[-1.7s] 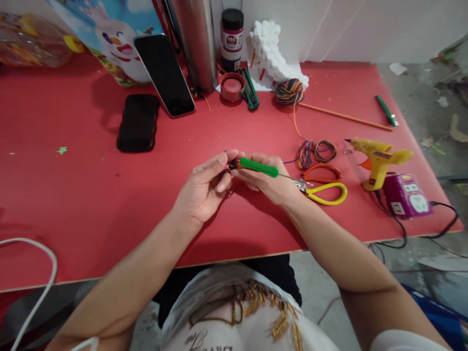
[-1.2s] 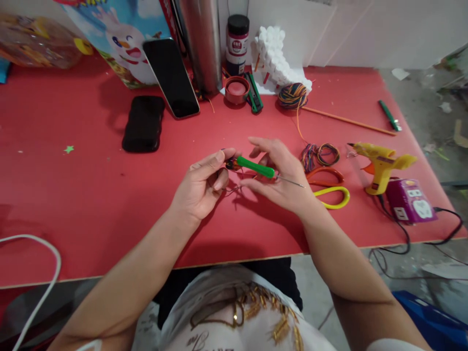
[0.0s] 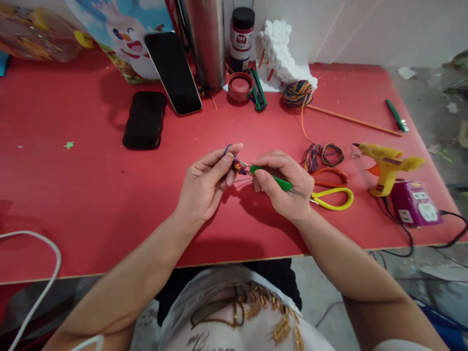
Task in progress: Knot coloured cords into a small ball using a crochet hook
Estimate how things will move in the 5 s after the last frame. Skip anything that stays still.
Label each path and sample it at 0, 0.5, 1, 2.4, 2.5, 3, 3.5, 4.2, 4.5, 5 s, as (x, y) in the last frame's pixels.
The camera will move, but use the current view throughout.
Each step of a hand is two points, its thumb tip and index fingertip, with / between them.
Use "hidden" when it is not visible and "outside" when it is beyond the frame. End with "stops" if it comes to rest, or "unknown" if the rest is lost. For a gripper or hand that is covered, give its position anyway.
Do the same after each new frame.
green-handled crochet hook: (271, 177) (276, 177) (268, 181) (296, 171) (292, 170) (280, 171) (281, 168) (278, 171) (277, 168) (274, 169)
small knotted ball of coloured cord: (240, 168) (243, 166) (243, 163) (239, 179) (243, 176) (243, 173) (242, 170) (242, 174) (243, 172) (238, 172)
left hand: (237, 154)/(239, 147) (244, 165)/(235, 139) (242, 161)/(229, 136) (239, 177)/(241, 154) (244, 177)/(241, 152) (247, 175)/(243, 147) (245, 175)/(237, 138) (245, 175)/(243, 146) (246, 174)/(240, 143) (249, 179)/(246, 146)
right hand: (256, 175)/(250, 164) (259, 173)/(254, 163) (248, 181)/(246, 162) (278, 166)/(273, 167) (278, 163)/(273, 164) (265, 167)/(257, 160) (266, 165)/(259, 154) (267, 169)/(257, 163) (265, 165)/(258, 160) (260, 165)/(254, 160)

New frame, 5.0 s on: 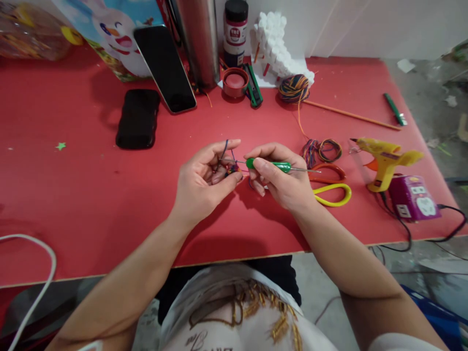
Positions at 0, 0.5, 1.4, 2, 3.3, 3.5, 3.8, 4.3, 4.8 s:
green-handled crochet hook: (268, 166) (263, 163) (265, 161) (269, 160) (256, 177) (258, 178) (257, 180) (264, 176) (270, 179)
small knotted ball of coloured cord: (233, 170) (235, 166) (237, 162) (233, 165) (233, 162) (231, 162) (234, 162) (232, 167) (223, 166)
left hand: (245, 177)/(240, 143) (243, 170)/(231, 137) (245, 169)/(234, 138) (241, 168)/(232, 136) (236, 160)/(224, 132) (237, 163)/(222, 129) (237, 162)/(225, 130) (233, 163)/(223, 131) (222, 161)/(219, 129)
right hand: (255, 162)/(249, 157) (249, 163)/(242, 156) (249, 160)/(242, 155) (254, 155)/(249, 152) (244, 179)/(233, 155) (246, 178)/(235, 158) (244, 180)/(235, 156) (250, 178)/(237, 157) (254, 178)/(241, 161)

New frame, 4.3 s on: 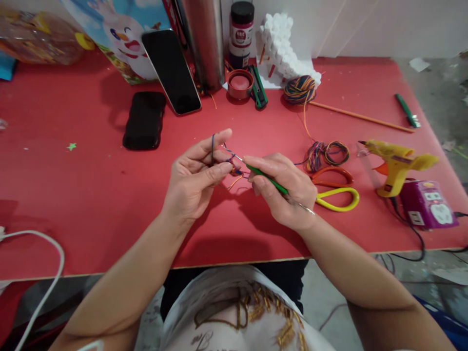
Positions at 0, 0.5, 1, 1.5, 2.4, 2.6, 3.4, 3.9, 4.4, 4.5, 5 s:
green-handled crochet hook: (268, 179) (273, 182) (279, 183) (283, 181) (279, 171) (279, 170) (264, 180) (275, 181) (283, 176) (279, 176) (277, 174)
small knotted ball of coloured cord: (235, 170) (226, 169) (221, 171) (219, 175) (238, 173) (239, 172) (236, 169) (223, 174) (231, 182) (235, 179) (232, 172)
left hand: (236, 165)/(227, 133) (225, 163)/(223, 131) (217, 162)/(222, 137) (214, 164)/(228, 141) (238, 163)/(235, 148) (239, 163)/(231, 147) (233, 164)/(223, 136) (218, 158)/(223, 136) (227, 172)/(230, 147) (233, 172)/(231, 144) (236, 163)/(225, 139)
right hand: (253, 182)/(240, 160) (257, 181)/(244, 164) (263, 178)/(250, 170) (264, 179)/(252, 172) (268, 169)/(257, 159) (270, 167)/(257, 157) (252, 183)/(241, 160) (260, 183)/(248, 167) (271, 178)/(256, 166) (270, 175)/(256, 163) (266, 172)/(253, 160)

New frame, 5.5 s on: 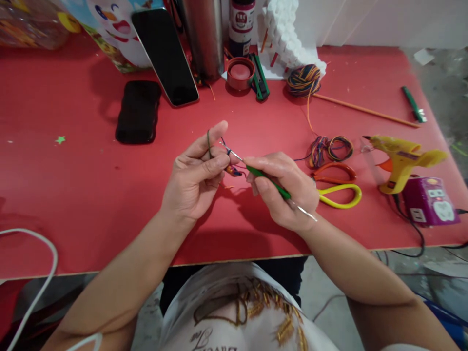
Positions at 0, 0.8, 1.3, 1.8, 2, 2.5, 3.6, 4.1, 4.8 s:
green-handled crochet hook: (269, 182) (268, 185) (266, 189) (284, 181) (288, 180) (280, 172) (273, 185) (297, 179) (282, 171)
small knotted ball of coloured cord: (233, 170) (234, 170) (234, 169) (225, 175) (222, 178) (237, 166) (225, 172) (227, 184) (233, 171)
left hand: (230, 157)/(224, 127) (237, 159)/(226, 126) (233, 158)/(225, 124) (219, 159)/(227, 132) (218, 163)/(229, 136) (240, 164)/(236, 134) (230, 158)/(224, 127) (233, 170)/(236, 141) (238, 161)/(231, 136)
right hand: (252, 185)/(237, 163) (251, 185)/(235, 168) (248, 188)/(237, 167) (264, 183)/(246, 173) (270, 184)/(254, 170) (269, 172)/(255, 158) (260, 184)/(239, 172) (282, 180)/(266, 168) (273, 172)/(257, 157)

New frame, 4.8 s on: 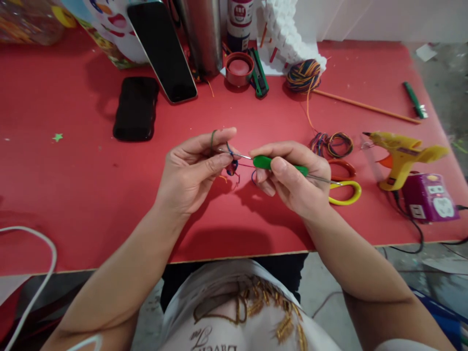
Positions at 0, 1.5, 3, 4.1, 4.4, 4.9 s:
green-handled crochet hook: (280, 167) (277, 178) (277, 158) (274, 176) (292, 173) (287, 168)
small knotted ball of coloured cord: (231, 167) (221, 168) (235, 163) (225, 169) (227, 176) (233, 183)
left hand: (236, 157)/(229, 131) (227, 155)/(218, 119) (239, 157)/(236, 132) (238, 157)/(225, 117) (237, 162)/(233, 124) (247, 173)/(244, 133)
right hand: (271, 167)/(255, 152) (262, 179)/(244, 166) (269, 147)/(255, 148) (256, 176)/(241, 161) (272, 171)/(256, 162) (282, 162)/(264, 160)

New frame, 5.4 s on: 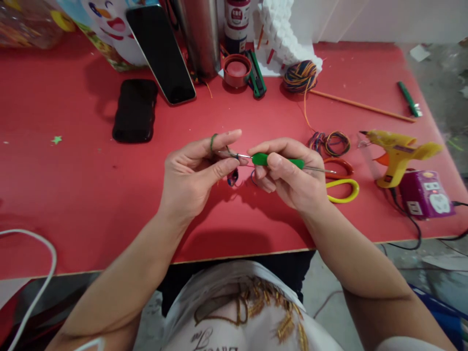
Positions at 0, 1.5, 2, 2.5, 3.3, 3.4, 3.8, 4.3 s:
green-handled crochet hook: (278, 162) (280, 164) (270, 168) (279, 175) (286, 160) (282, 162) (293, 168) (283, 163)
small knotted ball of coloured cord: (233, 176) (235, 176) (230, 166) (225, 175) (228, 180) (228, 180) (230, 186) (236, 181)
left hand: (242, 160)/(235, 132) (244, 168)/(238, 132) (238, 155)/(224, 123) (231, 160)/(226, 125) (237, 166)/(233, 134) (237, 164)/(231, 131) (235, 171)/(240, 138) (246, 175)/(240, 140)
right hand: (269, 155)/(256, 151) (273, 159)/(256, 153) (257, 168)/(245, 153) (262, 175)/(247, 162) (277, 151)/(262, 152) (275, 154)/(261, 152) (280, 162)/(265, 161) (276, 158)/(259, 159)

